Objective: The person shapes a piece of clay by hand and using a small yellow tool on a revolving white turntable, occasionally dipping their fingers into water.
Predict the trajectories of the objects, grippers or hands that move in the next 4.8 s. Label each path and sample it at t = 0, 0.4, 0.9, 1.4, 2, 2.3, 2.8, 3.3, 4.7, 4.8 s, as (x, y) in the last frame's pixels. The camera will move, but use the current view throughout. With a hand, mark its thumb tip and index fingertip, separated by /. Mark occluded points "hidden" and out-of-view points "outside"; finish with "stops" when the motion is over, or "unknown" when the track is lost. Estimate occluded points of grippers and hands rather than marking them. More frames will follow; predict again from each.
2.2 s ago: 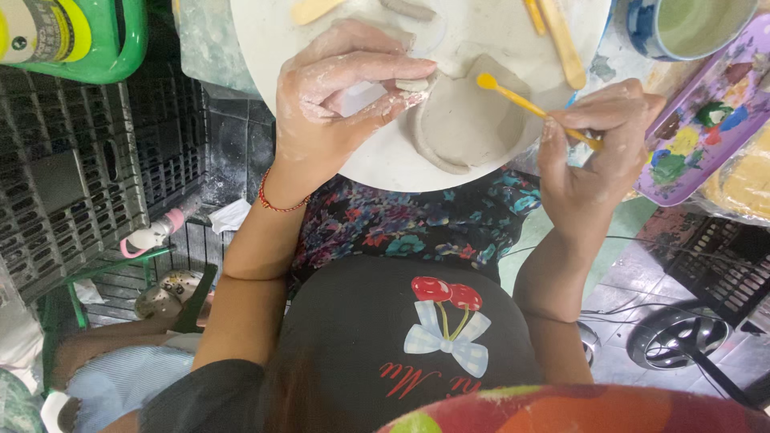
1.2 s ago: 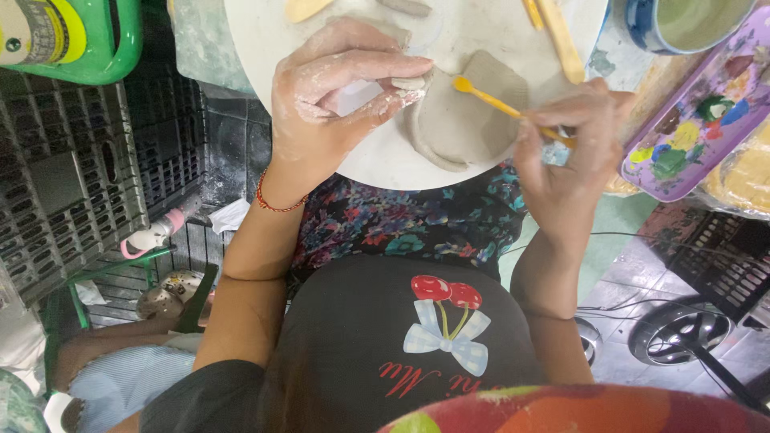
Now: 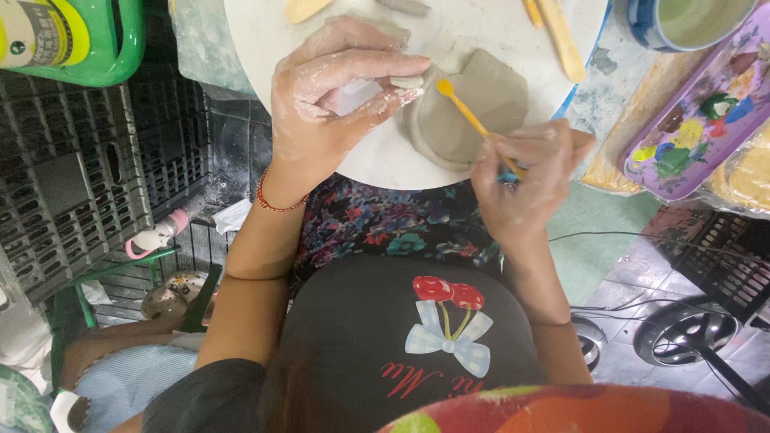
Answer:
yellow round-tipped sculpting tool: (484, 131) (524, 119) (547, 106) outside outside stops
short grey clay strip: (407, 82) (411, 80) (414, 80) (415, 88) (463, 132) (469, 109) (478, 75) (463, 69) stops
left hand: (405, 98)/(415, 61) (406, 98)/(415, 65) (408, 98)/(417, 64) (416, 105)/(423, 69) (454, 147)/(466, 93) (459, 146)/(468, 92) (430, 95)/(431, 27) (426, 91)/(425, 32) (430, 97)/(453, 43) (429, 101)/(450, 44)
right hand: (490, 144)/(504, 146) (529, 128)/(541, 126) (558, 107)/(572, 109) (561, 40)/outside (474, 132)/(488, 145) (464, 144)/(473, 145) (489, 109)/(498, 85) (480, 104)/(486, 72) (518, 98)/(511, 57) (517, 103)/(516, 71)

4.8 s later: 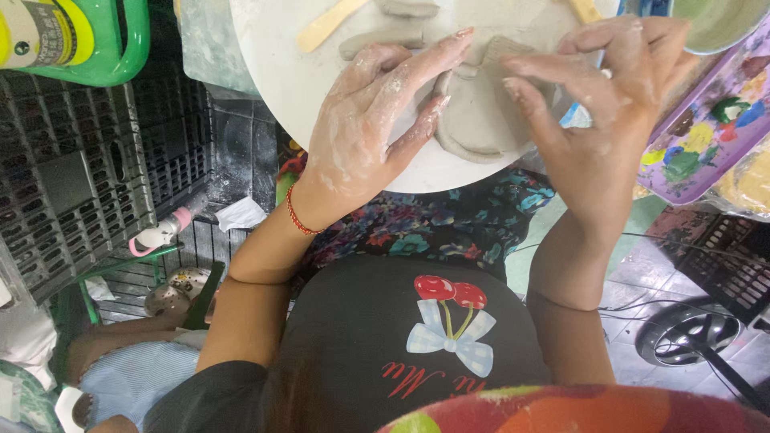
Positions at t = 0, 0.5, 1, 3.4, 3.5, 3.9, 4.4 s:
yellow flat-tipped sculpting tool: hidden hidden hidden hidden hidden outside (638, 170)
left hand: (429, 104)/(449, 48) (430, 102)/(451, 51) (440, 99)/(442, 32) (423, 103)/(450, 32) (424, 105)/(449, 34) (423, 111)/(453, 44) (570, 160)/(600, 105)
right hand: (517, 106)/(516, 74) (483, 101)/(490, 73) (483, 102)/(486, 72) unknown

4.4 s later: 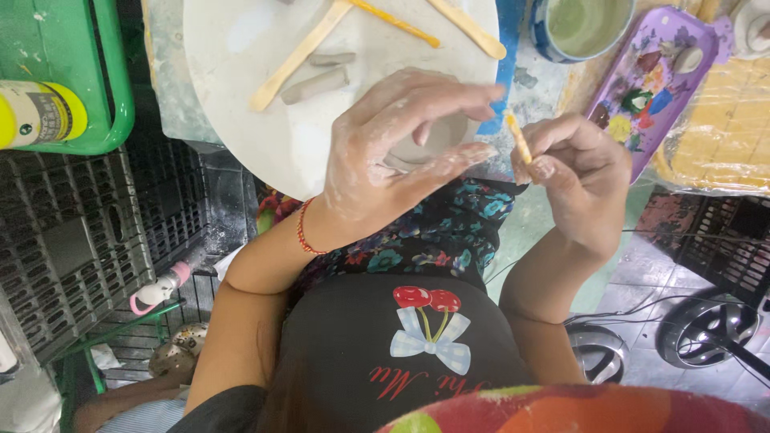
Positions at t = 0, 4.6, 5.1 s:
left hand: (475, 149)/(477, 98) (393, 112)/(367, 52) (392, 111)/(364, 54)

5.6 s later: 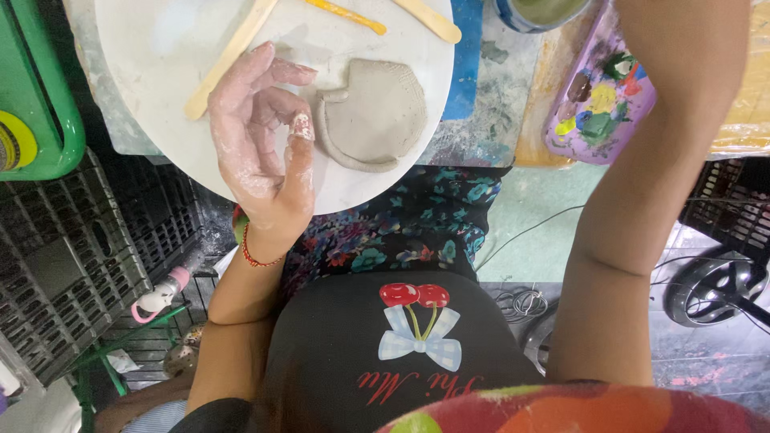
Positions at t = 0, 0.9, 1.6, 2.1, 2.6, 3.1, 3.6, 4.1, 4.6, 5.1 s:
yellow flat-tipped sculpting tool: hidden (659, 36) (622, 55) (430, 141) (388, 130) (386, 125) (386, 127) (390, 125) (394, 117) (399, 130)
left hand: (307, 115)/(262, 61) (304, 118)/(261, 67) (309, 133)/(313, 91) (298, 133)/(285, 83) (297, 132)/(273, 83) (297, 131)/(283, 78) (299, 131)/(285, 79) (305, 135)/(286, 78) stops

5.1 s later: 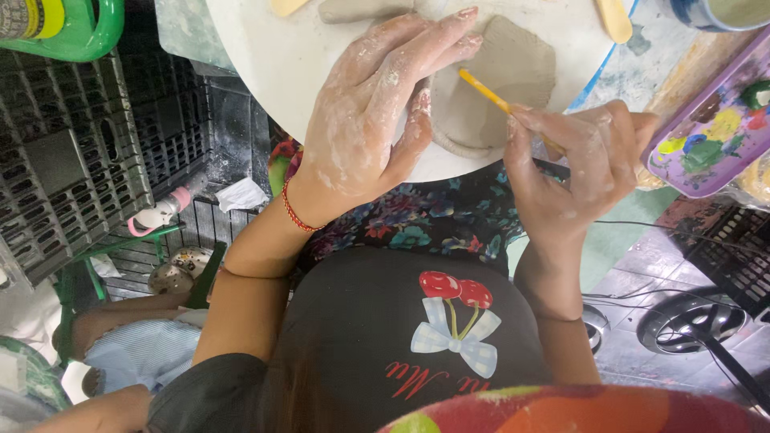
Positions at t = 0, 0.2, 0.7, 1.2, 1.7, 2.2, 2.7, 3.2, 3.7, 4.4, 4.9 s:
yellow flat-tipped sculpting tool: (514, 113) (507, 103) (503, 101) (518, 104) (519, 91) (517, 92) (520, 87) (532, 80) (535, 75) (535, 75) (525, 76)
left hand: (417, 97)/(446, 24) (417, 98)/(448, 25) (417, 93)/(446, 21) (412, 97)/(444, 27) (412, 94)/(447, 25) (406, 95)/(449, 27) (403, 96)/(449, 23) (404, 101)/(452, 26) (404, 100)/(452, 22) (401, 101)/(452, 26) (399, 104)/(455, 26)
right hand: (516, 114)/(526, 112) (507, 107)/(514, 104) (506, 108)/(514, 104) (515, 109)/(524, 108) (525, 104)/(528, 97) (525, 109)/(524, 101) (528, 110)/(528, 100) (539, 96)/(547, 86) (548, 95)/(552, 80) (541, 85)/(551, 80) (543, 91)/(546, 78)

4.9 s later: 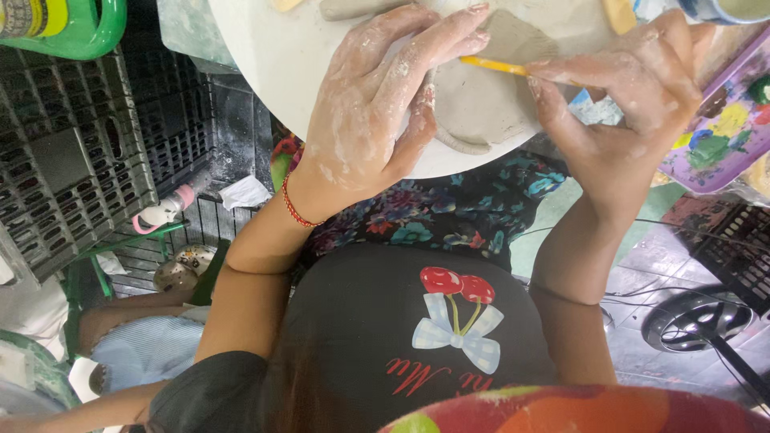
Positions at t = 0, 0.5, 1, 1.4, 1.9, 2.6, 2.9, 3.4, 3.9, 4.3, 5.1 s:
yellow flat-tipped sculpting tool: (531, 72) (537, 74) (647, 72) (762, 48) (533, 113) (503, 96) (499, 99) (497, 98) (495, 102) stops
left hand: (403, 100)/(459, 21) (404, 99)/(457, 21) (420, 74)/(419, 7) (426, 70)/(420, 9) (436, 64)/(424, 5) (434, 65)/(428, 14) stops
right hand: (548, 87)/(552, 74) (549, 91)/(553, 74) (651, 73)/(655, 72) (746, 46)/(752, 27) (544, 120)/(559, 127) (502, 105)/(509, 102) (500, 105)/(509, 104) (496, 102)/(507, 101) (497, 108)/(507, 107) stops

